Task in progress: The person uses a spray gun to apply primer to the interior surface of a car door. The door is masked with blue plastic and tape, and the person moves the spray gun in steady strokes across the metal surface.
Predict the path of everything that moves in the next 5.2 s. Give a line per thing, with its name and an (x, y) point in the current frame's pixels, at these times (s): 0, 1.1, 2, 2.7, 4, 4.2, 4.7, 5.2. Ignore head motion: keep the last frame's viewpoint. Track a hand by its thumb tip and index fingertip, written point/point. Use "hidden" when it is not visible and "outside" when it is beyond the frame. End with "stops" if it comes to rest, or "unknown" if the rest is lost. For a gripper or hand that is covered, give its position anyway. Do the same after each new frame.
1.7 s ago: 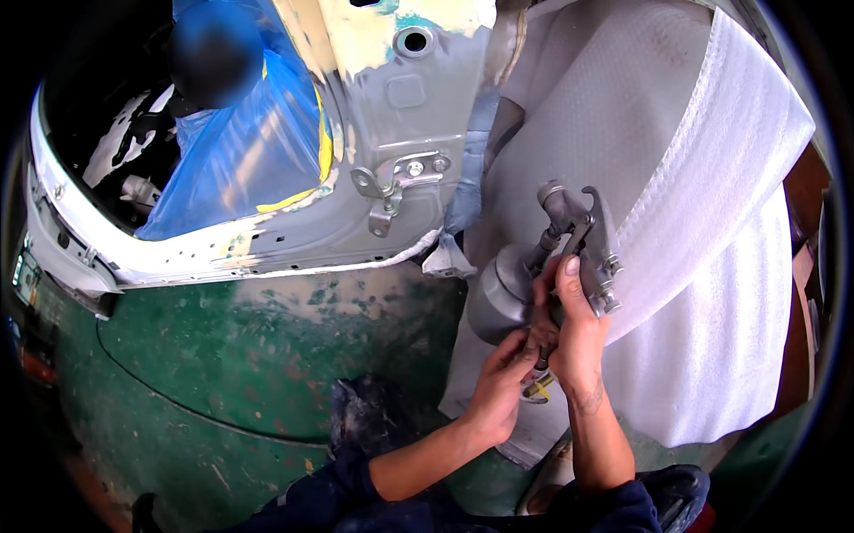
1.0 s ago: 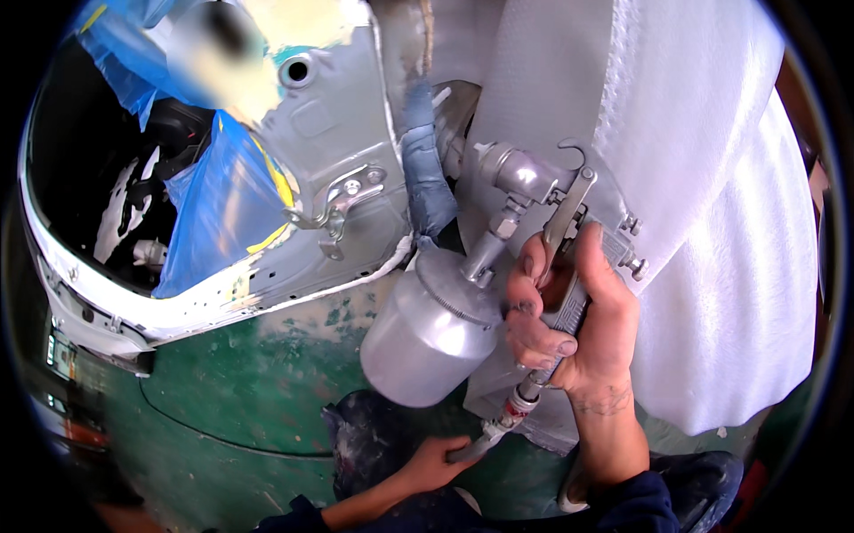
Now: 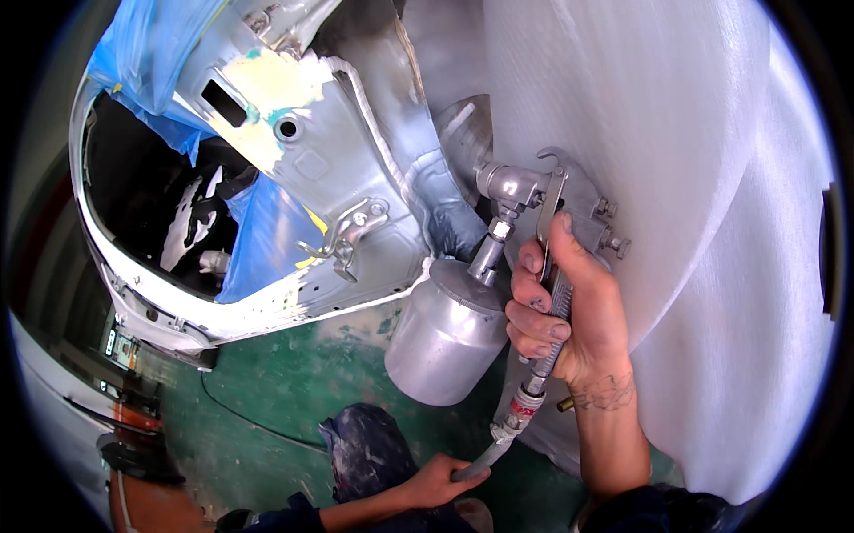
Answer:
silver spray gun with paint cup: (507, 227) (477, 151) (465, 133) (500, 201) (503, 295) (508, 302) (489, 304) (516, 306)
long grey air hose: (478, 465) (441, 420) (448, 399) (473, 436) (501, 466) (508, 465) (516, 468) (520, 465)
left hand: (487, 474)/(463, 489) (447, 433)/(436, 450) (457, 410)/(441, 432) (479, 449)/(470, 460) (502, 481)/(488, 490) (509, 480)/(495, 486) (517, 483)/(512, 482) (520, 479)/(519, 478)
right hand: (566, 213)/(537, 265) (575, 136)/(519, 175) (540, 106)/(500, 163) (577, 182)/(523, 228) (545, 270)/(527, 312) (530, 285)/(524, 318) (513, 292)/(509, 325) (530, 289)/(527, 317)

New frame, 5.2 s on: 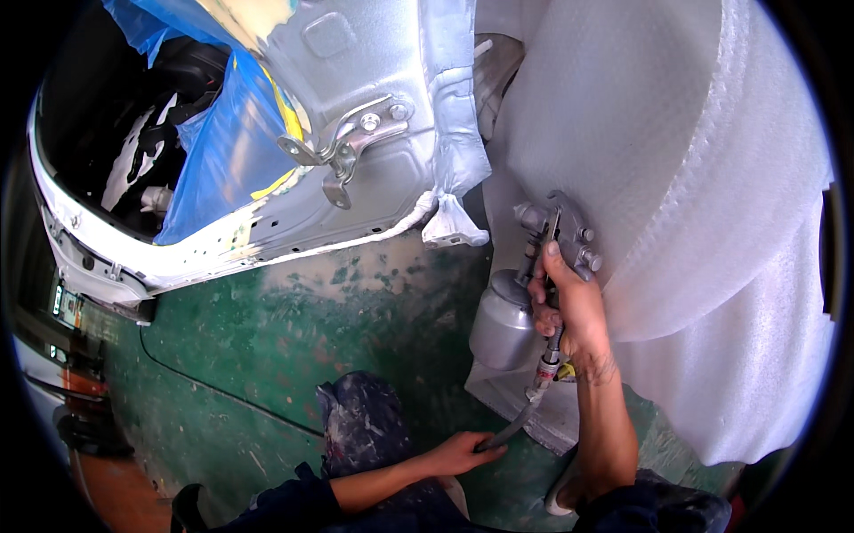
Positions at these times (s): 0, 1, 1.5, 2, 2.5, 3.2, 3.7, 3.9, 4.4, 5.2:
silver spray gun with paint cup: (531, 260) (529, 217) (525, 222) (526, 198) (514, 209) (514, 169) (560, 314) (553, 351) (549, 345) (504, 303)
long grey air hose: (500, 437) (502, 407) (515, 409) (509, 396) (513, 400) (513, 380) (465, 450) (461, 462) (457, 471) (229, 405)
left hand: (503, 452)/(498, 450) (503, 421)/(488, 424) (515, 428)/(501, 428) (509, 414)/(488, 416) (513, 416)/(494, 416) (515, 394)/(503, 393) (538, 339)/(541, 291) (560, 338)/(558, 320) (527, 372)/(518, 318) (515, 399)/(532, 391)
right hand: (551, 242)/(541, 274) (554, 211)/(546, 255) (536, 224)/(538, 265) (536, 208)/(531, 249) (518, 223)/(522, 263) (531, 161)/(536, 216) (514, 284)/(512, 302) (507, 323)/(508, 343) (517, 327)/(514, 349) (508, 310)/(509, 341)

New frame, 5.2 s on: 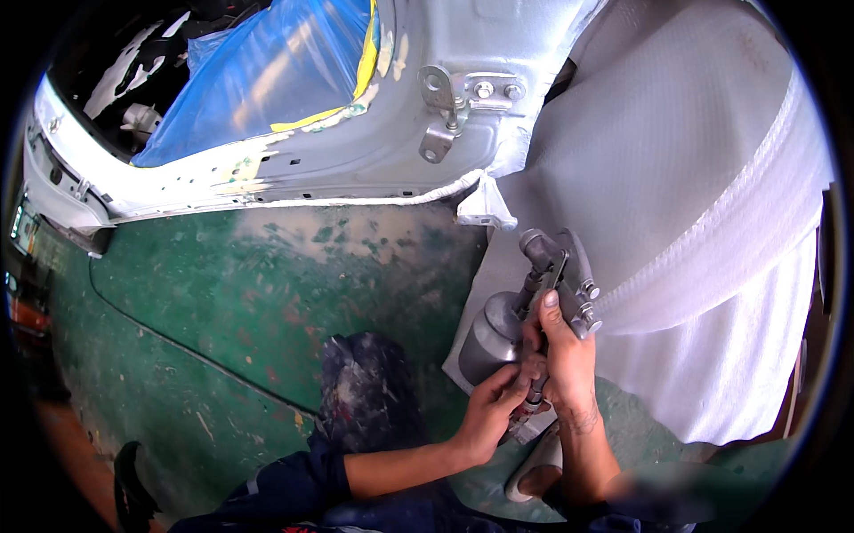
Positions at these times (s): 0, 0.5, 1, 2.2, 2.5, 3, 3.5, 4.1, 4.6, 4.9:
silver spray gun with paint cup: (534, 286) (535, 296) (507, 306) (412, 273) (415, 267) (417, 238) (420, 236) (433, 273) (444, 284) (455, 294)
long grey air hose: (220, 366) (222, 365) (475, 438) (335, 370) (326, 355) (344, 370) (346, 371) (346, 367) (375, 385) (366, 384)
left hand: (527, 376)/(540, 372) (525, 384)/(539, 381) (496, 393)/(504, 386) (324, 377)/(313, 373) (314, 362)/(306, 360) (328, 376)/(323, 373) (331, 377)/(325, 373) (328, 374)/(324, 369) (358, 394)/(354, 390) (345, 393)/(338, 388)
right hand: (548, 292)/(539, 320) (549, 303)/(538, 330) (507, 318)/(500, 345) (387, 281)/(398, 283) (394, 268)/(400, 270) (394, 250)/(403, 264) (395, 248)/(406, 265) (410, 280)/(413, 287) (428, 293)/(431, 303) (452, 299)/(440, 318)

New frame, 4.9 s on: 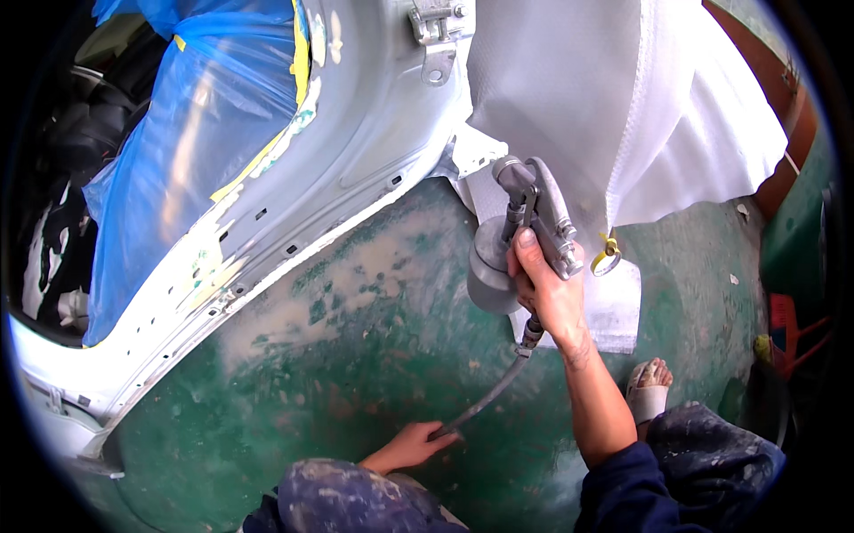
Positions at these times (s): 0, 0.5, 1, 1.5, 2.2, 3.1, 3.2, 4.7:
silver spray gun with paint cup: (518, 224) (518, 226) (558, 142) (583, 127) (608, 109) (501, 227) (498, 234) (473, 251)
long grey air hose: (467, 414) (437, 453) (433, 438) (445, 420) (494, 398) (495, 408) (495, 411) (480, 444)
left hand: (456, 438)/(444, 440) (408, 481)/(401, 483) (401, 478)/(395, 480) (416, 466)/(405, 475) (476, 433)/(467, 441) (479, 440)/(471, 438) (480, 441)/(472, 438) (454, 477)/(448, 477)
right hand: (523, 227)/(518, 262) (554, 197)/(542, 229) (614, 128)/(602, 152) (630, 115)/(603, 157) (634, 87)/(628, 136) (507, 258)/(517, 241) (503, 267)/(513, 249) (477, 267)/(486, 283)

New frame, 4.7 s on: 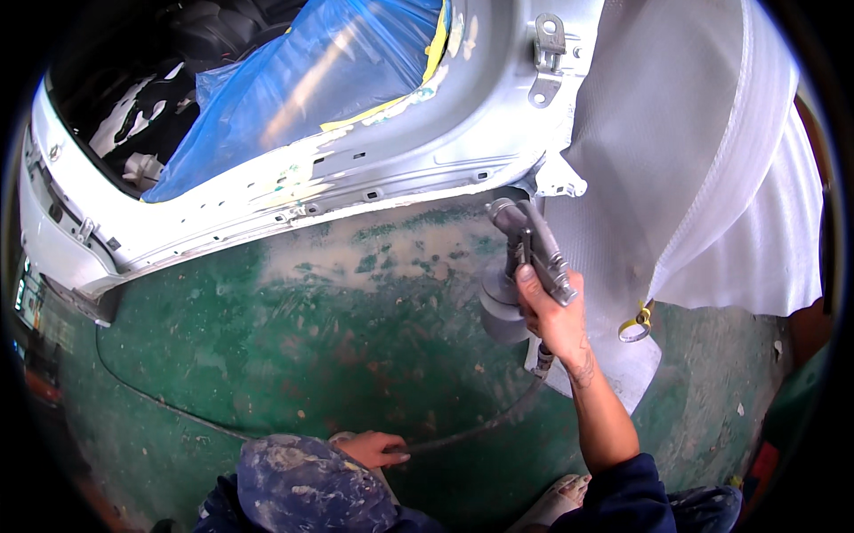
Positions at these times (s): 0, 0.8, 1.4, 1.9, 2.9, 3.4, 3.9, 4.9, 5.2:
silver spray gun with paint cup: (520, 256) (491, 279) (509, 244) (468, 237) (422, 248) (387, 250) (344, 250) (282, 255) (277, 261)
long grey air hose: (447, 441) (428, 451) (461, 409) (413, 429) (206, 422) (432, 381) (385, 393) (327, 384) (321, 383)
left hand: (409, 459)/(403, 458) (391, 466)/(379, 463) (435, 412)/(439, 409) (465, 320)/(480, 318) (443, 310)/(451, 308) (416, 312)/(423, 310) (374, 314)/(380, 311) (314, 317)/(323, 311) (311, 319)/(319, 311)
right hand: (518, 269)/(520, 288) (495, 292)/(497, 322) (534, 222)/(521, 248) (486, 215)/(476, 244) (425, 233)/(426, 258) (388, 244)/(392, 263) (339, 252)/(345, 271) (272, 259)/(284, 283) (270, 264)/(280, 288)

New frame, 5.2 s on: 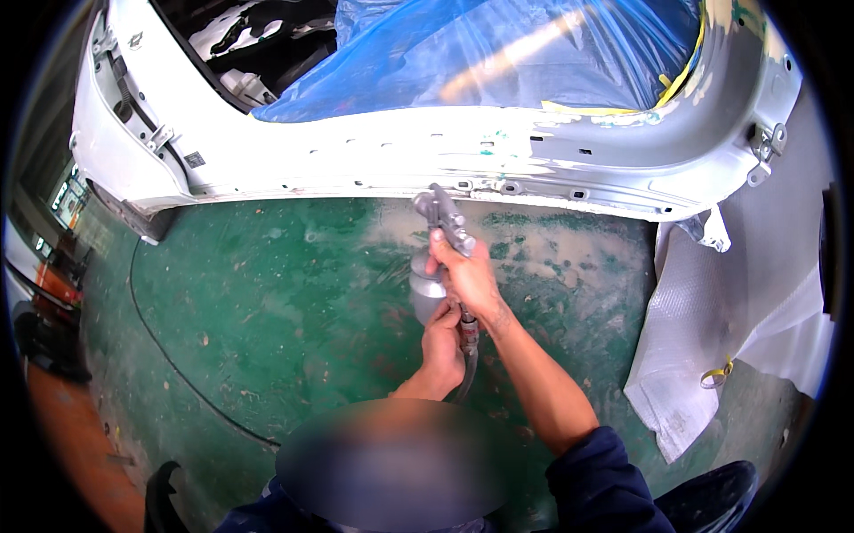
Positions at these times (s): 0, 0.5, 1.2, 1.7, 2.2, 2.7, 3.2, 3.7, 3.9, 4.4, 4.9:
silver spray gun with paint cup: (435, 229) (505, 254) (474, 243) (471, 236) (465, 237) (496, 238) (426, 209) (445, 228) (434, 242) (480, 249) (582, 266)
long grey air hose: (467, 380) (492, 380) (469, 373) (465, 367) (458, 373) (478, 369) (443, 367) (165, 395) (164, 380) (131, 335) (516, 399)
left hand: (454, 302)/(465, 295) (499, 321)/(511, 318) (469, 315)/(482, 310) (469, 308)/(483, 305) (462, 307)/(475, 304) (490, 306)/(503, 307) (430, 292)/(446, 286) (401, 176)/(382, 136) (319, 175)/(288, 153) (435, 242)/(422, 202) (436, 245)/(434, 205)
right hand: (436, 233)/(437, 262) (518, 245)/(505, 268) (474, 240)/(467, 261) (473, 233)/(465, 252) (466, 234)/(460, 253) (505, 232)/(495, 252) (426, 211)/(426, 233) (454, 217)/(450, 243) (440, 234)/(437, 259) (487, 249)/(480, 277) (608, 257)/(588, 275)

